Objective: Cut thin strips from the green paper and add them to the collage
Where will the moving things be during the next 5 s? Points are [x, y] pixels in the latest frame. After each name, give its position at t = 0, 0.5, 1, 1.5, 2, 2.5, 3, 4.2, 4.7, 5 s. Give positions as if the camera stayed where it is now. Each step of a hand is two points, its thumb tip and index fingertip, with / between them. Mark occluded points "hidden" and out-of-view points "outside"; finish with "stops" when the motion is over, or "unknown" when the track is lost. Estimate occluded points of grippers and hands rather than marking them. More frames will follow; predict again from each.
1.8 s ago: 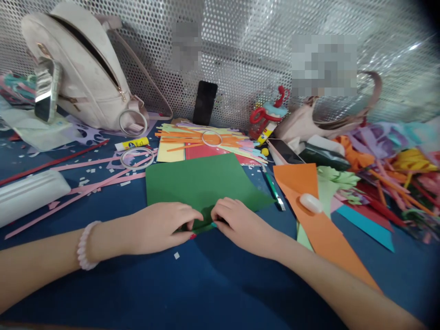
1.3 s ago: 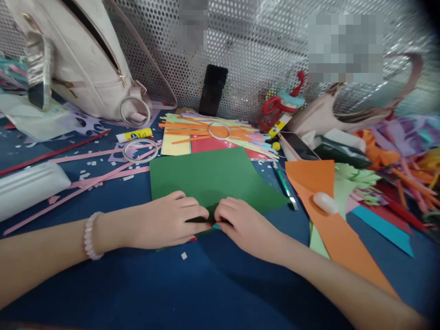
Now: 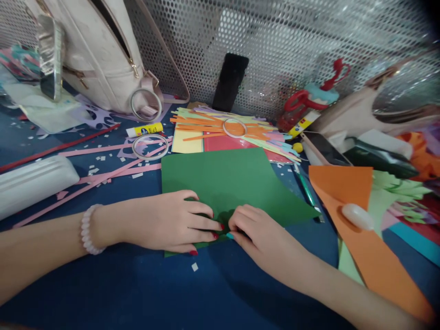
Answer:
left hand: [201, 250]/[214, 241] [198, 251]/[210, 239] [201, 249]/[213, 238] [196, 238]/[214, 239] [195, 251]/[218, 245] [194, 251]/[216, 237] [187, 260]/[201, 233] [176, 252]/[192, 241] [177, 250]/[190, 241] [175, 254]/[186, 241]
right hand: [233, 228]/[236, 239] [212, 303]/[204, 257] [238, 273]/[223, 247] [261, 248]/[242, 238] [247, 226]/[250, 235] [244, 228]/[244, 237] [218, 230]/[216, 239] [211, 232]/[208, 242] [209, 233]/[208, 242] [187, 295]/[183, 257]

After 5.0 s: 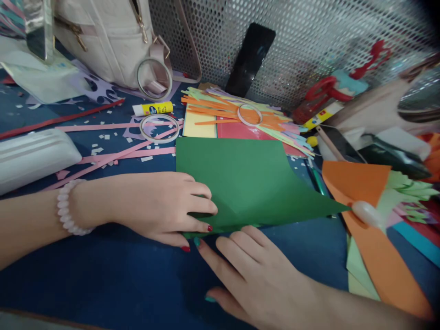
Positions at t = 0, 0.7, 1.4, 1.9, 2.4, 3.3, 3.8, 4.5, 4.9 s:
left hand: [192, 244]/[201, 230] [192, 246]/[206, 231] [193, 244]/[204, 234] [196, 232]/[206, 233] [194, 234]/[217, 233] [193, 235]/[215, 234] [185, 238]/[210, 235] stops
right hand: [209, 287]/[200, 246] [249, 264]/[226, 235] [283, 249]/[255, 228] [287, 245]/[266, 228] [269, 217]/[271, 228] [263, 259]/[252, 229] [296, 243]/[285, 223] [332, 229]/[316, 215] [306, 219]/[303, 219]

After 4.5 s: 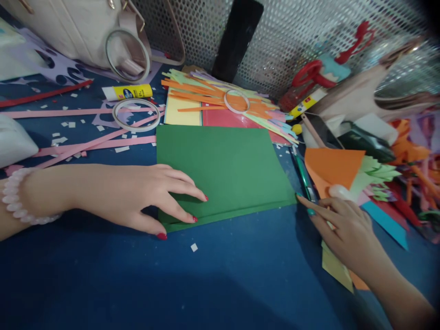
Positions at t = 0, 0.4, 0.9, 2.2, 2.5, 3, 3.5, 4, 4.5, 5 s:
left hand: [166, 229]/[193, 226] [166, 228]/[193, 225] [165, 229]/[193, 225] [255, 208]/[267, 209] [251, 208]/[267, 209] [253, 207]/[267, 209] [254, 208]/[267, 211] [255, 208]/[269, 211] [252, 204]/[268, 200] [256, 193]/[273, 188]
right hand: [310, 212]/[296, 200] [287, 203]/[284, 204] [280, 199]/[285, 204] [286, 203]/[281, 204] [283, 238]/[272, 217] [300, 227]/[282, 209] [319, 216]/[304, 202] [284, 239]/[265, 216] [308, 216]/[296, 204] [303, 200]/[282, 196]

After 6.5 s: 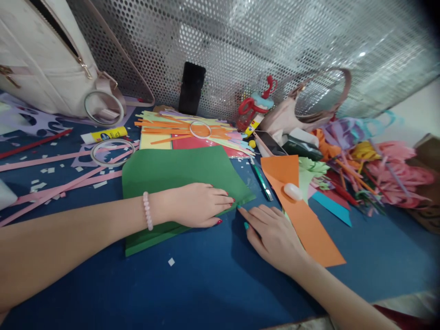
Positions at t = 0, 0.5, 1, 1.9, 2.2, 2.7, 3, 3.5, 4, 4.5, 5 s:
left hand: [221, 221]/[231, 207] [221, 221]/[230, 206] [220, 219]/[230, 206] [218, 214]/[233, 204] [217, 215]/[234, 210] [219, 216]/[232, 210] [219, 214]/[229, 212] [218, 214]/[228, 211] [218, 212]/[228, 211] [216, 212]/[228, 211] [216, 215]/[228, 211]
right hand: [249, 221]/[238, 211] [260, 210]/[258, 198] [260, 215]/[256, 196] [242, 225]/[232, 209] [251, 213]/[239, 203] [238, 199]/[241, 203] [239, 199]/[241, 203] [239, 199]/[242, 203] [245, 223]/[237, 209] [235, 232]/[230, 215] [241, 226]/[234, 212]

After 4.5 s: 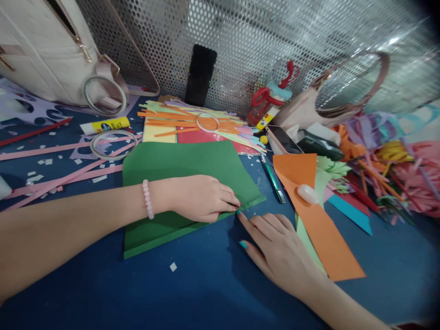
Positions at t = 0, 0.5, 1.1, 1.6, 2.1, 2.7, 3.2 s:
dark green paper sheet: [187, 188] [187, 188] [186, 188] [186, 188] [193, 189] [189, 194] [194, 197]
left hand: [223, 214]/[236, 213] [222, 217]/[236, 212] [222, 217]/[237, 214] [218, 224]/[229, 221] [160, 263]/[188, 255] [168, 303]/[210, 284] [169, 297]/[201, 277]
right hand: [244, 238]/[238, 218] [250, 231]/[242, 214] [268, 209]/[267, 200] [258, 215]/[249, 202] [256, 206]/[252, 210] [248, 206]/[237, 205] [244, 167]/[235, 166]

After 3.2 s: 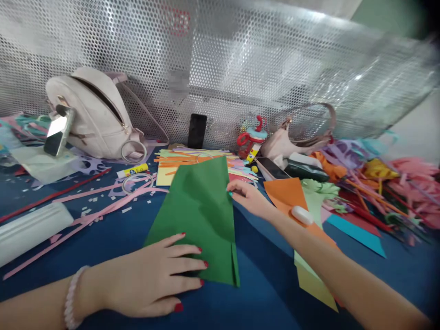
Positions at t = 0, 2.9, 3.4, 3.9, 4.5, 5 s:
dark green paper sheet: [196, 220] hidden hidden [199, 248] [199, 247] [196, 245]
green utility knife: hidden [299, 304] [297, 297] [286, 283] [289, 286] [287, 282]
right hand: [234, 194]/[227, 193] outside/[298, 312] outside/[299, 308] [322, 311]/[287, 289] [326, 315]/[288, 290] [323, 309]/[287, 291]

